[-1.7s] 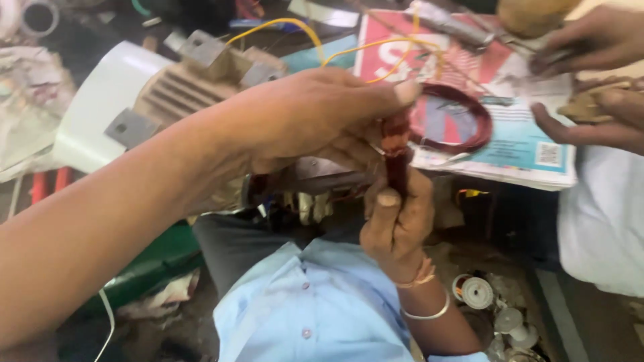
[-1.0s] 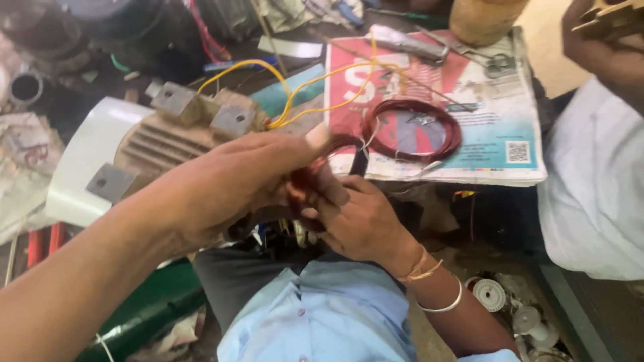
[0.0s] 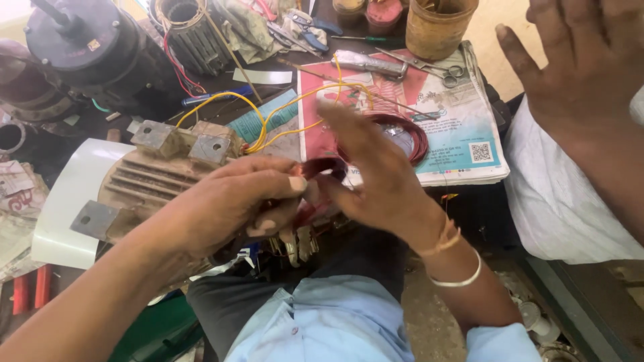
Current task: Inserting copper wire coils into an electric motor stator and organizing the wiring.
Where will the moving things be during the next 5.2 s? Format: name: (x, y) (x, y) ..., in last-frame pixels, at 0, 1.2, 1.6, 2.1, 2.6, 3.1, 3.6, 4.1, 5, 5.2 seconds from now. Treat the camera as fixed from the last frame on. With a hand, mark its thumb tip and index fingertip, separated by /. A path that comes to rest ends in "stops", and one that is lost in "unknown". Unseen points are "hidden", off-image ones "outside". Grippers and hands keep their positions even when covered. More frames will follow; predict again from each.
copper wire coil tied with white string: (314, 191) (298, 183) (303, 185) (303, 198) (309, 188) (300, 171) (282, 170) (275, 170) (291, 167) (291, 163)
left hand: (298, 180)/(291, 205) (268, 144)/(269, 178) (282, 151)/(265, 189) (301, 164)/(318, 196) (302, 169)/(318, 203) (287, 134)/(308, 167) (270, 129)/(286, 152) (263, 119)/(282, 132) (260, 142)/(273, 169) (261, 141)/(273, 167)
right hand: (321, 174)/(334, 111) (384, 156)/(393, 142) (321, 181)/(332, 128) (329, 158)/(311, 139) (337, 167)/(325, 149) (288, 228)/(291, 193) (269, 250)/(276, 162) (270, 219)/(259, 192) (287, 219)/(283, 204) (296, 206)/(287, 194)

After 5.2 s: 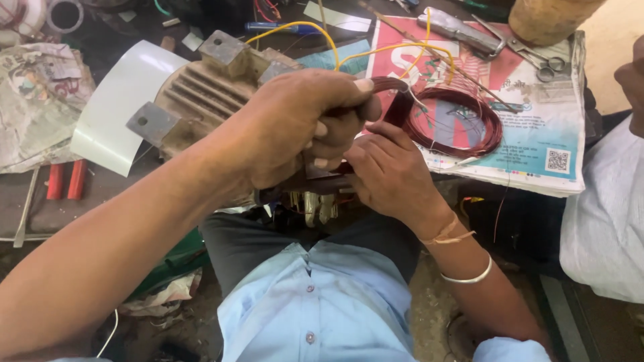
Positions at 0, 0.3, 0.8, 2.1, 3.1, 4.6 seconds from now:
copper wire coil tied with white string: (372, 121) (360, 144) (363, 153) (367, 87) (372, 109) (397, 164)
left hand: (361, 84)/(364, 119) (358, 109)/(375, 136) (340, 123)/(346, 153) (370, 44)/(368, 70) (384, 78)/(390, 98) (426, 139)/(398, 164)
right hand: (352, 168)/(349, 153) (358, 175)/(348, 156) (363, 190)/(358, 182) (298, 197)/(339, 171) (285, 182)/(276, 179) (406, 153)/(415, 133)

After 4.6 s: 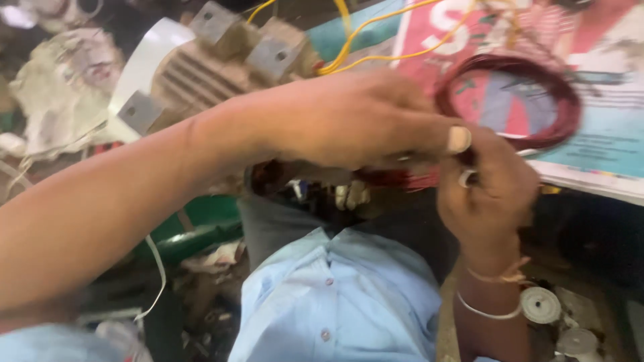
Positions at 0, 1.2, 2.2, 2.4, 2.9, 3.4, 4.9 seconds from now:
copper wire coil tied with white string: (418, 166) (408, 138) (375, 142) (369, 140) (397, 113) (385, 104) (408, 124)
left hand: (453, 138)/(416, 169) (411, 89)/(376, 140) (331, 88)/(331, 128) (336, 92)/(338, 129) (368, 63)/(387, 104) (370, 61)/(387, 99) (397, 90)/(378, 123)
right hand: (436, 147)/(448, 122) (380, 183)/(382, 155) (464, 136)/(465, 110) (464, 149)/(483, 134) (361, 177)/(367, 141) (334, 168)/(333, 152) (349, 193)/(355, 166)

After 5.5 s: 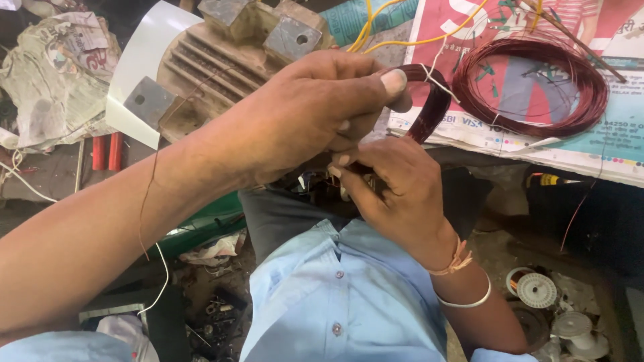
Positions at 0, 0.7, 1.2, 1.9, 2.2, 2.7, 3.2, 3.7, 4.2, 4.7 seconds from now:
copper wire coil tied with white string: (408, 109) (422, 141) (405, 191) (378, 179) (363, 192) (348, 194) (363, 207) (374, 193) (410, 164) (383, 118)
left hand: (400, 78)/(376, 116) (420, 103)/(384, 144) (439, 168)/(380, 167) (336, 315)/(337, 285) (332, 276)/(325, 220) (325, 238)/(327, 217) (347, 251)/(353, 237) (327, 285)/(306, 229) (429, 132)/(405, 149) (405, 72)/(387, 111)
right hand: (337, 170)/(347, 161) (341, 174)/(350, 148) (425, 227)/(418, 180) (372, 237)/(358, 235) (352, 245)/(340, 233) (331, 248)/(330, 235) (328, 260)/(340, 249) (402, 261)/(391, 256) (478, 141)/(458, 169) (345, 175)/(368, 131)

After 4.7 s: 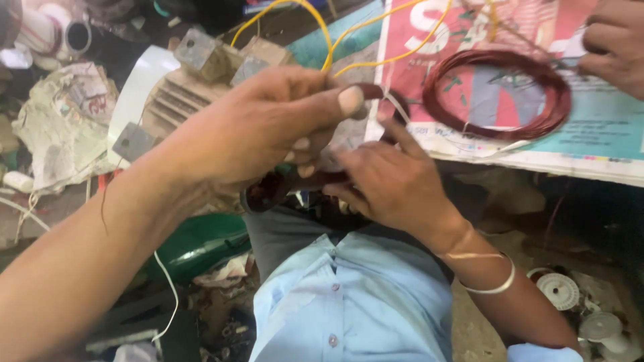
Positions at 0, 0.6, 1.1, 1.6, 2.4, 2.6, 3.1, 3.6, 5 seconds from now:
copper wire coil tied with white string: (352, 136) (348, 140) (348, 132) (338, 137) (369, 106) (381, 99) (372, 93) (373, 93) (373, 101)
left hand: (357, 95)/(351, 130) (322, 109)/(339, 144) (314, 84)/(337, 122) (338, 110)/(342, 145) (368, 52)/(394, 86) (367, 60)/(390, 71) (363, 42)/(386, 65) (369, 42)/(385, 73) (370, 50)/(380, 80)
right hand: (327, 191)/(344, 148) (346, 189)/(350, 175) (320, 202)/(319, 159) (304, 189)/(303, 165) (326, 227)/(339, 209) (296, 204)/(293, 171) (293, 195)/(281, 186) (298, 195)/(286, 187) (323, 187)/(309, 191)

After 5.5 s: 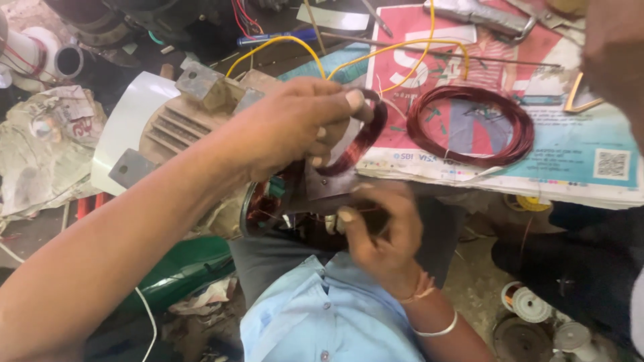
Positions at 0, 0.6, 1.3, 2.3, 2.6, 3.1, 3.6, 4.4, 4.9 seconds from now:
copper wire coil tied with white string: (350, 133) (352, 162) (350, 166) (339, 180) (347, 184) (368, 186) (371, 169) (332, 180) (321, 189)
left hand: (358, 96)/(366, 120) (351, 130)/(358, 164) (337, 147)/(347, 176) (301, 197)/(293, 148) (304, 201)/(289, 179) (292, 212)/(272, 194) (301, 199)/(289, 180) (321, 213)/(347, 207) (302, 199)/(332, 176)
right hand: (332, 210)/(357, 185) (315, 192)/(378, 105) (326, 220)/(364, 109) (310, 203)/(344, 124) (307, 213)/(343, 123) (380, 195)/(367, 163) (341, 194)/(392, 116) (319, 216)/(361, 117) (317, 206)/(321, 148)

